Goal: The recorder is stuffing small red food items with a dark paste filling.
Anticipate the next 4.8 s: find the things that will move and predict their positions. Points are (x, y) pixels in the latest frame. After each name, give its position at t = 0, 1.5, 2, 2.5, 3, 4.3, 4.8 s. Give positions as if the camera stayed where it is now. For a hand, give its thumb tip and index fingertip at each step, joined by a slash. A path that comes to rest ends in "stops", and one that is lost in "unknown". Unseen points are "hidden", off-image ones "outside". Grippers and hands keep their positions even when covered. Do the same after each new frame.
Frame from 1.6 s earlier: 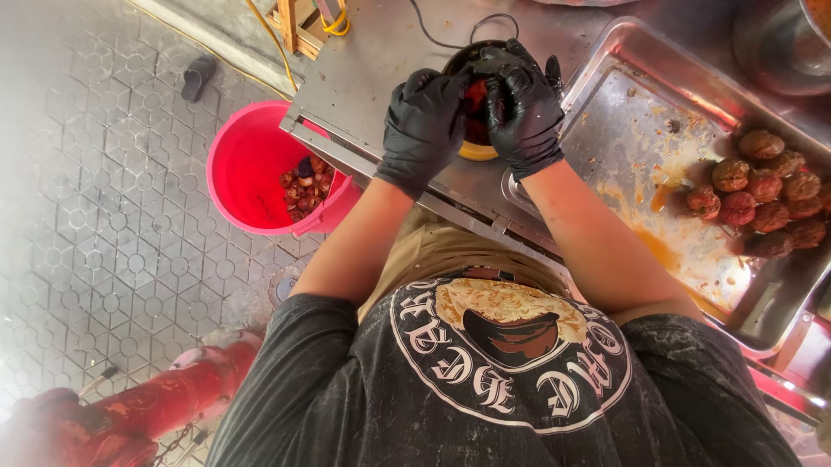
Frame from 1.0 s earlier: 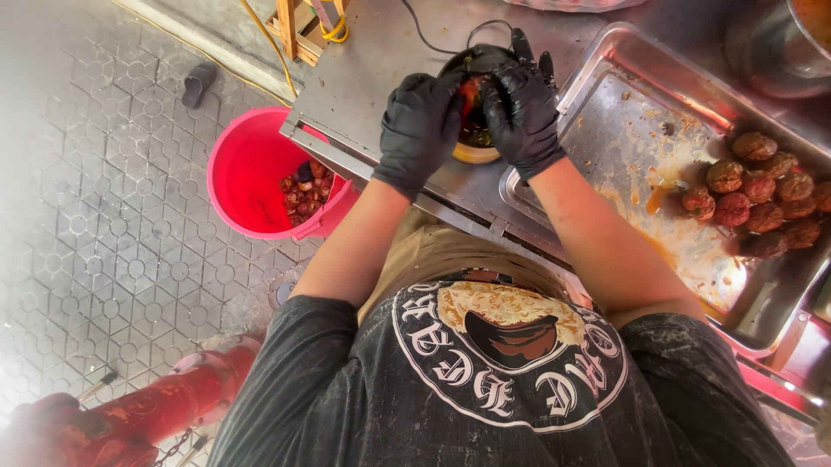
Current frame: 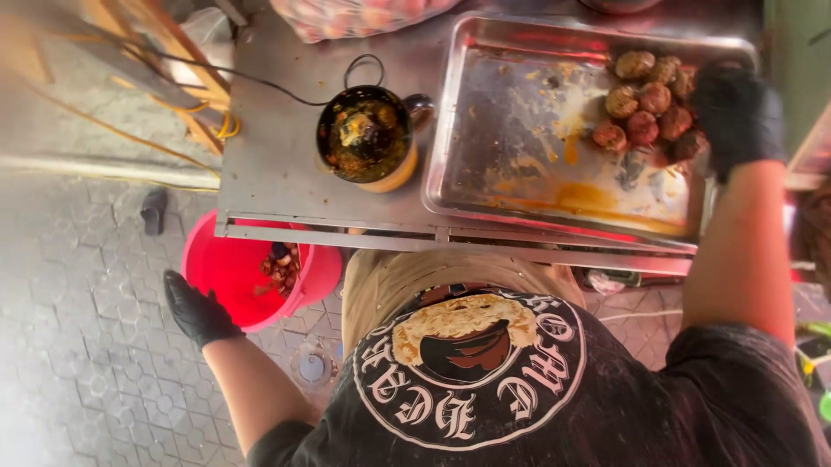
wrinkled reddish passion fruit: hidden (374, 104) (393, 108) (395, 113) (393, 112) (389, 113) (379, 113)
left hand: (172, 281)/(176, 273) (368, 132)/(362, 88) (382, 130)/(377, 85) (388, 143)/(381, 101) (380, 139)/(375, 105) (379, 122)/(377, 100) (363, 134)/(355, 105)
right hand: (702, 96)/(705, 89) (399, 89)/(386, 73) (413, 120)/(397, 92) (413, 127)/(394, 96) (414, 122)/(389, 93) (412, 125)/(381, 96) (391, 118)/(373, 91)

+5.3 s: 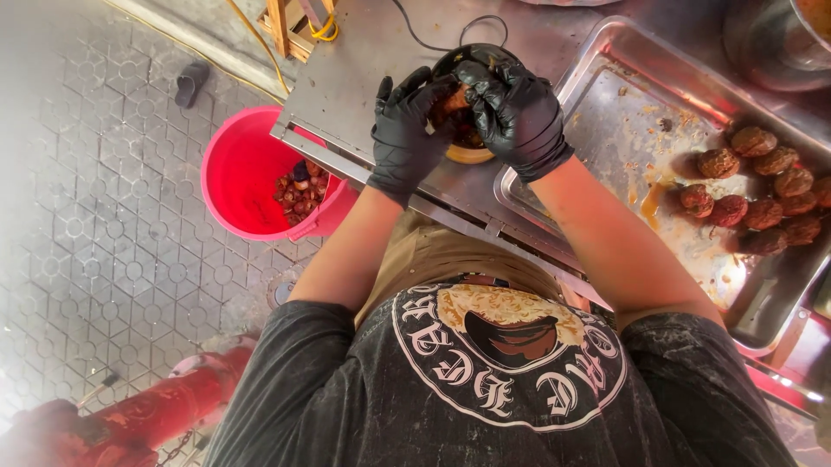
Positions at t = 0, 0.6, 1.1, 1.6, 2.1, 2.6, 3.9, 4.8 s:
wrinkled reddish passion fruit: (457, 100) (451, 103) (451, 102) (451, 101) (459, 92) (455, 93) (449, 57) hidden
wrinkled brown passion fruit: (718, 163) (718, 163) (718, 163) (718, 163) (718, 163) (718, 163) (718, 163) (706, 133)
left hand: (452, 121)/(450, 80) (456, 124)/(453, 88) (444, 117)/(452, 84) (444, 116)/(449, 82) (452, 107)/(446, 77) (445, 106)/(444, 77) (422, 63)/(424, 37) (326, 107)/(314, 69)
right hand: (479, 96)/(459, 65) (481, 113)/(464, 78) (481, 112)/(461, 74) (482, 113)/(467, 73) (479, 118)/(471, 65) (468, 109)/(459, 61) (598, 57)/(596, 12) (680, 147)/(700, 115)

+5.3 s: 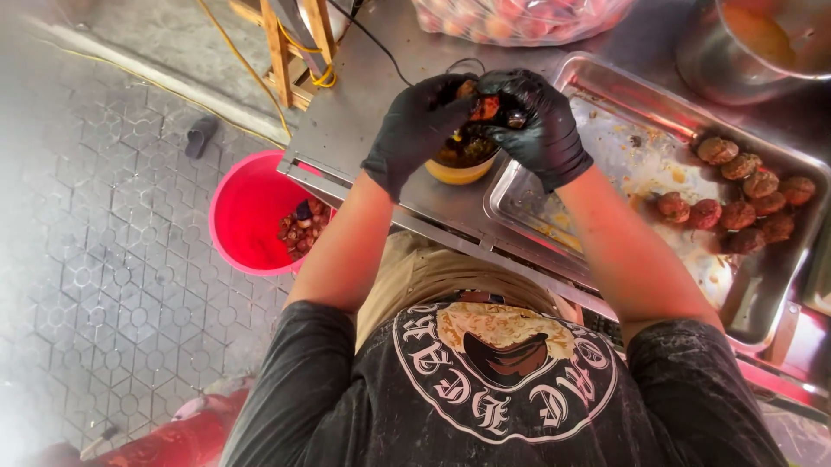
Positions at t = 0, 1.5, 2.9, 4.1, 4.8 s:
wrinkled brown passion fruit: (480, 104) (481, 101) (480, 125) stops
left hand: (470, 108)/(473, 83) (459, 106)/(478, 73) (459, 132)/(484, 99) (459, 130)/(476, 97) (456, 133)/(471, 100)
right hand: (479, 127)/(486, 87) (509, 123)/(494, 93) (494, 142)/(484, 122) (498, 139)/(488, 115) (495, 135)/(484, 115)

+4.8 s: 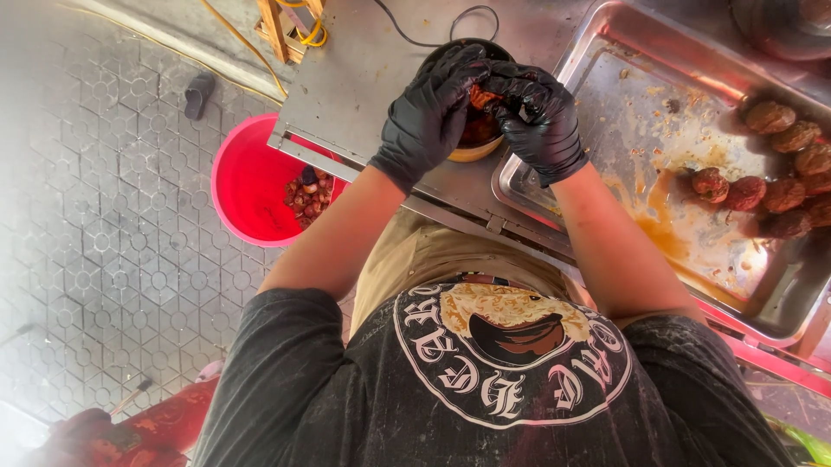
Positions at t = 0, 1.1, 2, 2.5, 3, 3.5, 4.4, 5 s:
wrinkled brown passion fruit: (483, 97) (453, 78) (443, 90) (443, 94) (444, 91) (445, 90) (366, 48) hidden
left hand: (459, 105)/(476, 67) (431, 85)/(442, 46) (423, 110)/(432, 67) (424, 111)/(435, 68) (427, 108)/(431, 67) (426, 110)/(432, 67) (338, 67)/(354, 46) (237, 186)/(231, 172)
right hand: (503, 106)/(490, 83) (475, 76)/(460, 50) (468, 107)/(446, 67) (465, 100)/(441, 71) (467, 102)/(441, 72) (467, 100)/(441, 72) (558, 51)/(567, 10) (820, 166)/(818, 160)

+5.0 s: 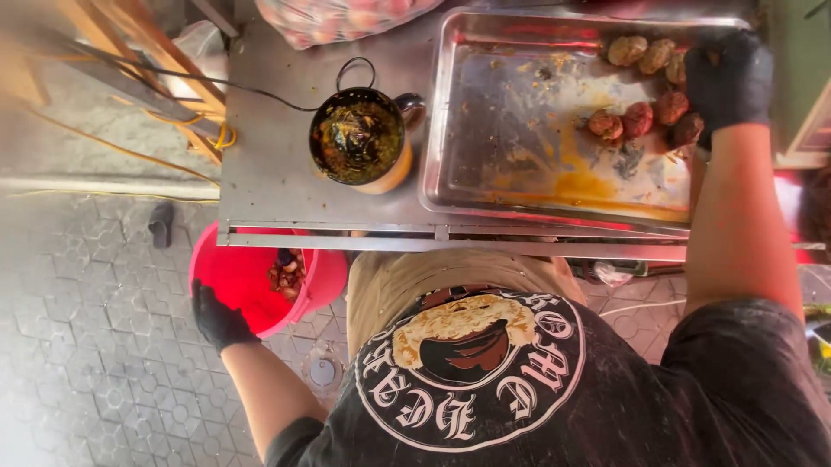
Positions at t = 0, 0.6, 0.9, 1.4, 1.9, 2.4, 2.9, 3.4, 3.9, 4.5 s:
wrinkled red-brown passion fruit: (605, 126) (619, 112) (538, 85) (358, 103) (370, 101) (369, 111) (370, 114) (370, 105) stops
left hand: (206, 290)/(197, 279) (204, 217)/(191, 191) (325, 182)/(315, 144) (350, 105)/(348, 78) (360, 122)/(360, 89) (358, 132)/(352, 91) (363, 135)/(363, 97) (363, 134)/(363, 99) (360, 134)/(361, 103) (357, 135)/(356, 98)
right hand: (706, 58)/(702, 54) (618, 141)/(616, 97) (537, 109)/(540, 69) (388, 114)/(372, 74) (402, 103)/(380, 85) (399, 111)/(383, 90) (404, 108)/(379, 92) (401, 98)/(384, 83) (393, 111)/(379, 86) (396, 107)/(379, 85)

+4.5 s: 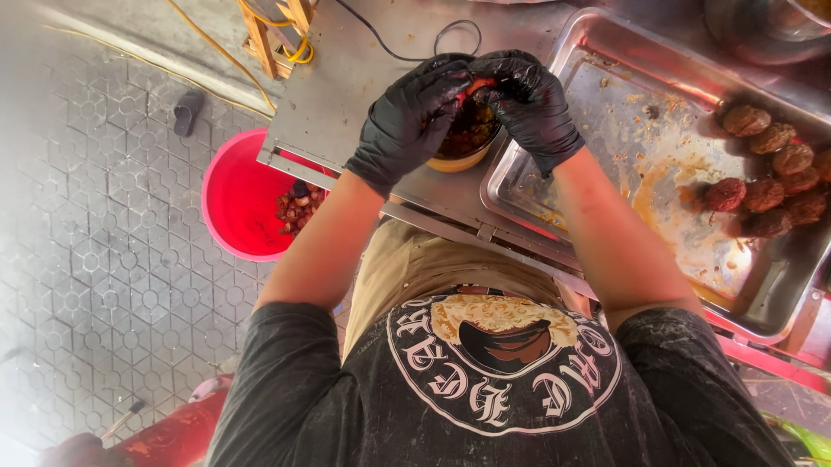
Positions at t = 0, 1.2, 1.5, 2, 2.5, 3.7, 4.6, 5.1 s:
wrinkled red-brown passion fruit: (478, 88) (483, 98) (481, 96) (475, 92) (441, 91) (437, 105) (436, 109) (434, 111)
left hand: (445, 111)/(464, 75) (454, 114)/(471, 84) (455, 116)/(471, 86) (449, 115)/(464, 76) (417, 94)/(426, 66) (425, 125)/(434, 79) stops
right hand: (489, 98)/(484, 70) (484, 110)/(483, 82) (487, 110)/(484, 80) (487, 105)/(482, 80) (462, 97)/(446, 73) (447, 117)/(429, 87) (443, 116)/(428, 100) (449, 120)/(430, 101)

